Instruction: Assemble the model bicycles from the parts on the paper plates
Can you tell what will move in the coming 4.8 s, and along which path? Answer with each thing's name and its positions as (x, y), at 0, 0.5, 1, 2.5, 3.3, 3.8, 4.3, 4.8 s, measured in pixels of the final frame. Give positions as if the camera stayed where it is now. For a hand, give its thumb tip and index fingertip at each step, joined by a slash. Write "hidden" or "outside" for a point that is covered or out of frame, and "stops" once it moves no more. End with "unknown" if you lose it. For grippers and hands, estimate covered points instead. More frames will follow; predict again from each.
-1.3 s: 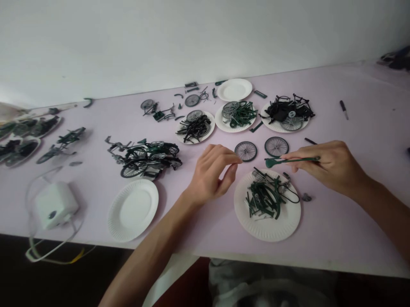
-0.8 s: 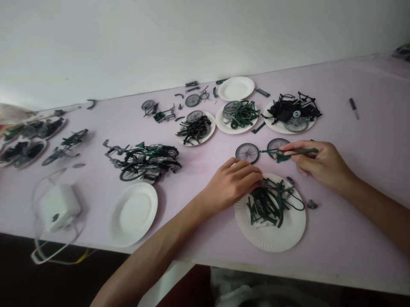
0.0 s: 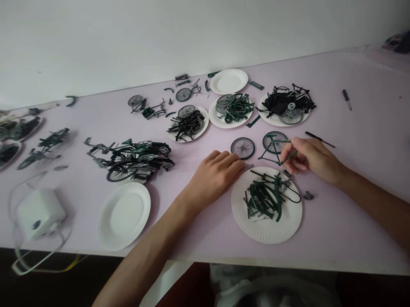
green model bicycle frame: (277, 151) (274, 148) (268, 144) (265, 160) (265, 164) (266, 162) (268, 159) (267, 164)
curved green rear fender: hidden hidden (253, 168) (243, 149) (246, 151) (246, 153) (249, 152) (247, 156)
left hand: (247, 171)/(246, 167) (262, 188)/(260, 182) (247, 168)/(248, 165) (235, 148)/(231, 147) (237, 150)/(232, 149) (240, 154)/(229, 153) (245, 159)/(237, 158) (244, 160)/(239, 156)
right hand: (288, 138)/(282, 161) (283, 141)/(279, 161) (281, 145)/(273, 160) (273, 164)/(266, 178) (273, 165)/(264, 179) (274, 165)/(266, 179) (280, 155)/(275, 178) (277, 164)/(283, 183)

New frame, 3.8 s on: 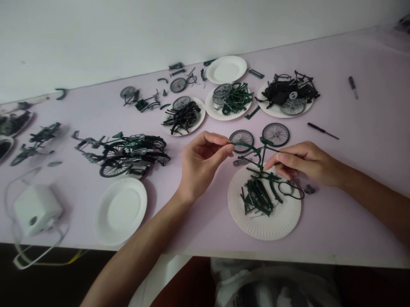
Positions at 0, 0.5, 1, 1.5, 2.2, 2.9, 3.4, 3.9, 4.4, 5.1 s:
green model bicycle frame: (266, 155) (269, 152) (267, 157) (267, 156) (267, 162) (267, 163) (276, 149) (274, 151) (272, 151) (266, 165)
curved green rear fender: (245, 145) (248, 144) (246, 149) (245, 147) (246, 154) (241, 153) (251, 138) (248, 141) (247, 142) (245, 156)
small flat gray bicycle part: (241, 162) (241, 162) (241, 162) (241, 162) (241, 162) (242, 162) (243, 162) (226, 160) (215, 163) (243, 162)
left hand: (238, 147)/(227, 146) (244, 152)/(235, 151) (242, 152)/(237, 149) (239, 151)/(234, 147) (244, 156)/(240, 154) (250, 165)/(239, 149) (243, 164)/(241, 159) (224, 162)/(230, 160) (216, 163)/(214, 164) (231, 164)/(241, 166)
right hand: (275, 158)/(266, 173) (282, 147)/(276, 171) (278, 156)/(284, 177) (278, 154)/(285, 176) (278, 162)/(287, 182) (277, 163)/(284, 184) (293, 142)/(296, 167) (290, 140)/(294, 170) (286, 142)/(290, 171) (277, 155)/(284, 183)

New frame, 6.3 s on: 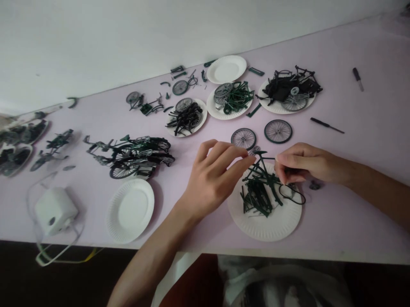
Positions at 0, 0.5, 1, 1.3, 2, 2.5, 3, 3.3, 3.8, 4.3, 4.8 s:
green model bicycle frame: (266, 171) (282, 170) (276, 170) (274, 173) (272, 174) (270, 173) (271, 173) (270, 172) (270, 174) stops
curved green rear fender: hidden (256, 169) (251, 171) (248, 173) (248, 173) (247, 171) (247, 170) (247, 171) (246, 172) hidden hidden
small flat gray bicycle part: (254, 152) (253, 151) (237, 151) (230, 150) (252, 162) (229, 180) (229, 181) (226, 155) (245, 159) (257, 171) (249, 167)
left hand: (244, 162)/(255, 163) (244, 164)/(252, 154) (228, 159)/(240, 150) (230, 155)/(237, 150) (244, 166)/(255, 169) (238, 161)/(238, 163) (227, 177)/(227, 180) (224, 157)/(230, 150) (235, 163)/(247, 161) (251, 176)/(258, 179) (251, 174)/(257, 177)
right hand: (275, 159)/(285, 187) (295, 149)/(319, 179) (288, 153)/(311, 184) (285, 157)/(308, 186) (284, 161)/(308, 187) (282, 159)/(304, 187) (284, 159)/(304, 186) (283, 160)/(304, 186) (282, 162)/(302, 186) (280, 166)/(302, 191) (280, 166)/(300, 191)

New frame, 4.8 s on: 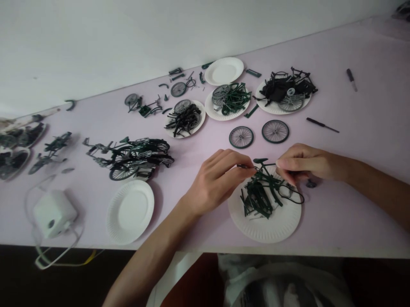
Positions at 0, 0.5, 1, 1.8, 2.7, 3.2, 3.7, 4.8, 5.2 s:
green model bicycle frame: (266, 175) (265, 175) (266, 173) (261, 177) (222, 175) (232, 173) (236, 163) (237, 154) (237, 154)
curved green rear fender: hidden hidden hidden (238, 173) (218, 173) (211, 173) (216, 163) (214, 159) (214, 159)
black model bicycle chain loop: (291, 194) (291, 194) (291, 194) (291, 194) (291, 194) (291, 194) (291, 194) (295, 184) (302, 184)
left hand: (248, 173)/(255, 176) (258, 174)/(257, 171) (260, 176)/(255, 174) (258, 174)/(255, 159) (213, 169)/(205, 158) (217, 175)/(217, 163) (220, 176)/(224, 158) (252, 172)/(257, 169) (258, 175)/(264, 167)
right hand: (277, 165)/(296, 189) (276, 166)/(296, 189) (275, 168)/(294, 191) (270, 176)/(291, 194) (261, 223)/(252, 207) (282, 192)/(272, 180) (303, 179)/(317, 180) (308, 185)/(315, 192) (314, 186)/(314, 192)

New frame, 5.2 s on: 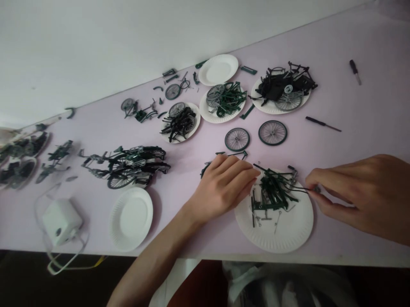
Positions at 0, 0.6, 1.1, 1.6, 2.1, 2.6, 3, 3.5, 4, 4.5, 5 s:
black model bicycle chain loop: (302, 189) (277, 188) (279, 186) (275, 185) (273, 180) (285, 187) (279, 215) (244, 175) (242, 174) (235, 190) (243, 191)
left hand: (256, 181)/(261, 174) (278, 197)/(269, 184) (276, 197)/(273, 180) (273, 196)/(267, 181) (265, 185)/(259, 174) (266, 211)/(266, 212) (267, 246)/(258, 240) (244, 172)/(241, 172) (246, 173)/(243, 171) (238, 183)/(241, 185) (255, 193)/(256, 197)
right hand: (315, 193)/(316, 199) (283, 200)/(286, 202) (277, 204)/(280, 207) (276, 196)/(281, 202) (281, 184)/(287, 203) (284, 187)/(282, 198) (296, 208)/(302, 227) (281, 176)/(265, 168) (276, 174)/(267, 175) (284, 169)/(271, 173) (291, 166)/(281, 170)

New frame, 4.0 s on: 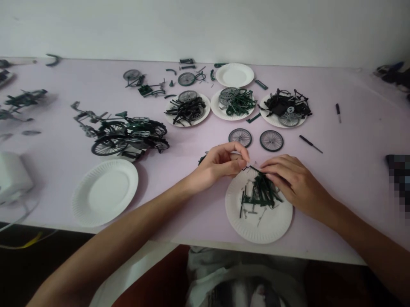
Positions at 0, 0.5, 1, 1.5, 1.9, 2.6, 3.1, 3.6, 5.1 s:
black model bicycle chain loop: (243, 165) (236, 176) (241, 181) (245, 184) (248, 187) (248, 187) (249, 181) stops
green front fork with fender: (261, 174) (261, 174) (261, 174) (272, 175) (273, 178) (281, 175) (292, 184) (275, 173) (278, 179)
left hand: (251, 163)/(247, 162) (245, 168)/(244, 173) (250, 185)/(248, 190) (259, 176)/(264, 171) (255, 172)/(259, 172) (251, 171)/(261, 173) (246, 165)/(255, 170) (253, 156)/(252, 162) (256, 165)/(257, 170)
right hand: (269, 174)/(261, 173) (276, 171)/(266, 172) (283, 169)/(275, 171) (275, 176)/(271, 177) (274, 181)/(271, 177) (286, 181)/(293, 173) (297, 184)/(313, 180) (290, 176)/(293, 171) (288, 183)/(285, 182)

